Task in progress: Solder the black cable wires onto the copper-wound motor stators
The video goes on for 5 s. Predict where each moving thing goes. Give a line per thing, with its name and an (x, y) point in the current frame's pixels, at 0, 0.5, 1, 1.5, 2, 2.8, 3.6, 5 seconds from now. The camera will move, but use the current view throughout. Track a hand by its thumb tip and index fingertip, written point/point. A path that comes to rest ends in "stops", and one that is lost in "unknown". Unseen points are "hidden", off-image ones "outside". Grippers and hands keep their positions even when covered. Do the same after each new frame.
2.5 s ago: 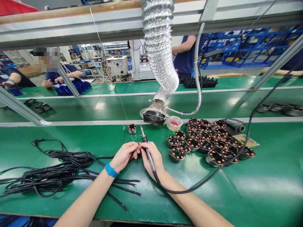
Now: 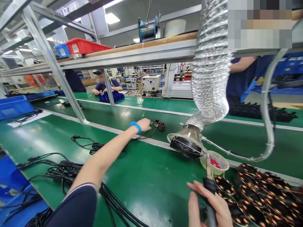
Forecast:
grey soldering iron: (210, 195) (203, 209) hidden hidden hidden hidden hidden hidden
bundled black cable: (102, 148) (120, 152) (167, 164) stops
bunch of copper-wound stators: outside outside outside outside outside outside outside (287, 170)
right hand: (192, 192)/(198, 185) (196, 202)/(195, 192) unknown

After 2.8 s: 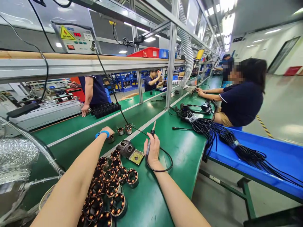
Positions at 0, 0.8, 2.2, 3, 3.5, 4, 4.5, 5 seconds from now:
grey soldering iron: (150, 140) (150, 139) (150, 139) (149, 139) (149, 140) (148, 141) (152, 139) (146, 160)
bunch of copper-wound stators: (119, 132) (116, 134) (110, 141) (107, 132) (90, 208) outside (57, 206) (49, 216)
left hand: (114, 134)/(112, 134) (116, 132)/(112, 132) (105, 143)/(111, 143) (105, 136)/(109, 134) (64, 225)/(85, 208) outside outside outside
right hand: (148, 140)/(148, 133) (148, 140)/(147, 133) (148, 139)/(146, 133) (147, 139)/(146, 133) (147, 140)/(146, 133) (145, 142)/(144, 134) (147, 142)/(148, 134) (141, 159)/(139, 150)

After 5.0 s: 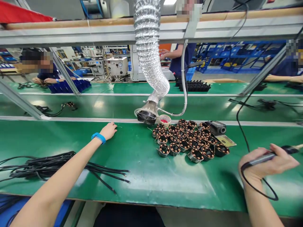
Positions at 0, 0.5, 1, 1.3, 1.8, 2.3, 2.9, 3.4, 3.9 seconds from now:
grey soldering iron: (270, 155) (170, 157) (160, 158) (145, 155) (142, 148) (142, 147) (141, 143) stops
copper-wound motor stator: (164, 150) (164, 150) (157, 152) (143, 151) (137, 146) (138, 146) (138, 144) stops
bundled black cable: (50, 161) (50, 161) (42, 164) (55, 159) (64, 152) (68, 151) stops
thin silver solder wire: hidden (107, 120) (64, 125) (66, 119) (94, 119) (93, 119) (106, 110) (114, 108) (112, 110)
left hand: (117, 128)/(118, 128) (122, 157)/(124, 158) (74, 159)/(77, 157) (80, 146)/(80, 148) (97, 157)/(108, 151) (111, 156)/(107, 156) (134, 144)/(133, 148) (134, 144)/(134, 145) (133, 133)/(134, 140)
right hand: (259, 150)/(268, 143) (164, 156)/(162, 147) (158, 159)/(153, 149) (143, 155)/(137, 148) (139, 150)/(135, 142) (137, 150)/(135, 141) (137, 148)/(134, 140) (137, 146)/(136, 139) (136, 146)/(136, 138)

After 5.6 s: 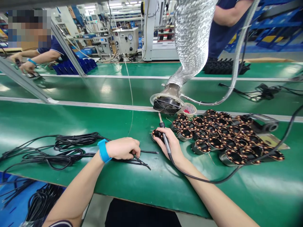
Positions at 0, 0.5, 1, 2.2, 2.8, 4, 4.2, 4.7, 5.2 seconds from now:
grey soldering iron: (165, 136) (165, 137) (164, 134) (164, 133) (160, 136) (177, 135) (180, 139) (177, 143) (180, 143)
bundled black cable: (77, 141) (77, 141) (72, 144) (71, 143) (73, 143) (74, 141) stops
thin silver solder wire: (132, 104) (127, 97) (127, 91) (124, 89) (125, 93) (124, 94) (125, 94) stops
left hand: (133, 155)/(138, 160) (142, 141)/(141, 142) (146, 135)/(148, 136) (148, 134)/(148, 134) (148, 139)/(148, 141) (147, 131)/(145, 135) stops
right hand: (156, 137)/(156, 130) (157, 138)/(157, 131) (154, 135)/(155, 125) (152, 132)/(157, 123) (148, 139)/(149, 129) (167, 129)/(162, 125) (168, 132)/(161, 133) (163, 135)/(156, 136) (167, 135)/(160, 135)

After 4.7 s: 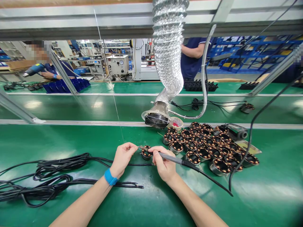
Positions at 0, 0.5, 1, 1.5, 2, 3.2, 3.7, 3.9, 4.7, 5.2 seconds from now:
grey soldering iron: (168, 157) (170, 157) (170, 156) (151, 149) (148, 153) (171, 159) (175, 156) (175, 156) (146, 155) (148, 156)
left hand: (139, 147)/(137, 151) (139, 147)/(138, 150) (139, 146)/(138, 150) (140, 147)/(138, 152) (140, 149)/(137, 154) (140, 150)/(138, 154) (140, 149)/(138, 154) (141, 149)/(138, 154) (141, 150)/(139, 154) (142, 152)/(139, 155)
right hand: (154, 150)/(148, 152) (158, 149)/(152, 150) (157, 149)/(151, 150) (145, 149)/(141, 140) (143, 149)/(137, 143) (157, 152)/(151, 155) (162, 149)/(155, 152) (162, 149)/(155, 152) (142, 153)/(136, 144) (145, 154)/(137, 144)

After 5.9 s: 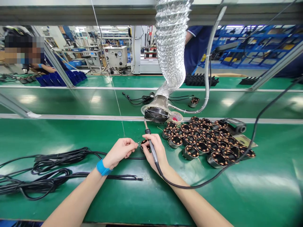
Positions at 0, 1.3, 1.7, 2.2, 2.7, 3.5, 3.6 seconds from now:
grey soldering iron: (151, 146) (170, 157) (173, 157) (174, 158) (176, 158) (165, 154) (155, 152)
left hand: (140, 144)/(135, 149) (141, 145)/(137, 150) (140, 145)/(137, 150) (141, 145)/(137, 150) (139, 146)/(137, 149) (143, 144)/(141, 147) (142, 143)/(141, 148)
right hand: (146, 145)/(143, 137) (157, 148)/(150, 152) (160, 147)/(153, 150) (160, 148)/(153, 150) (163, 147)/(155, 148) (154, 146)/(149, 144) (148, 146)/(144, 141)

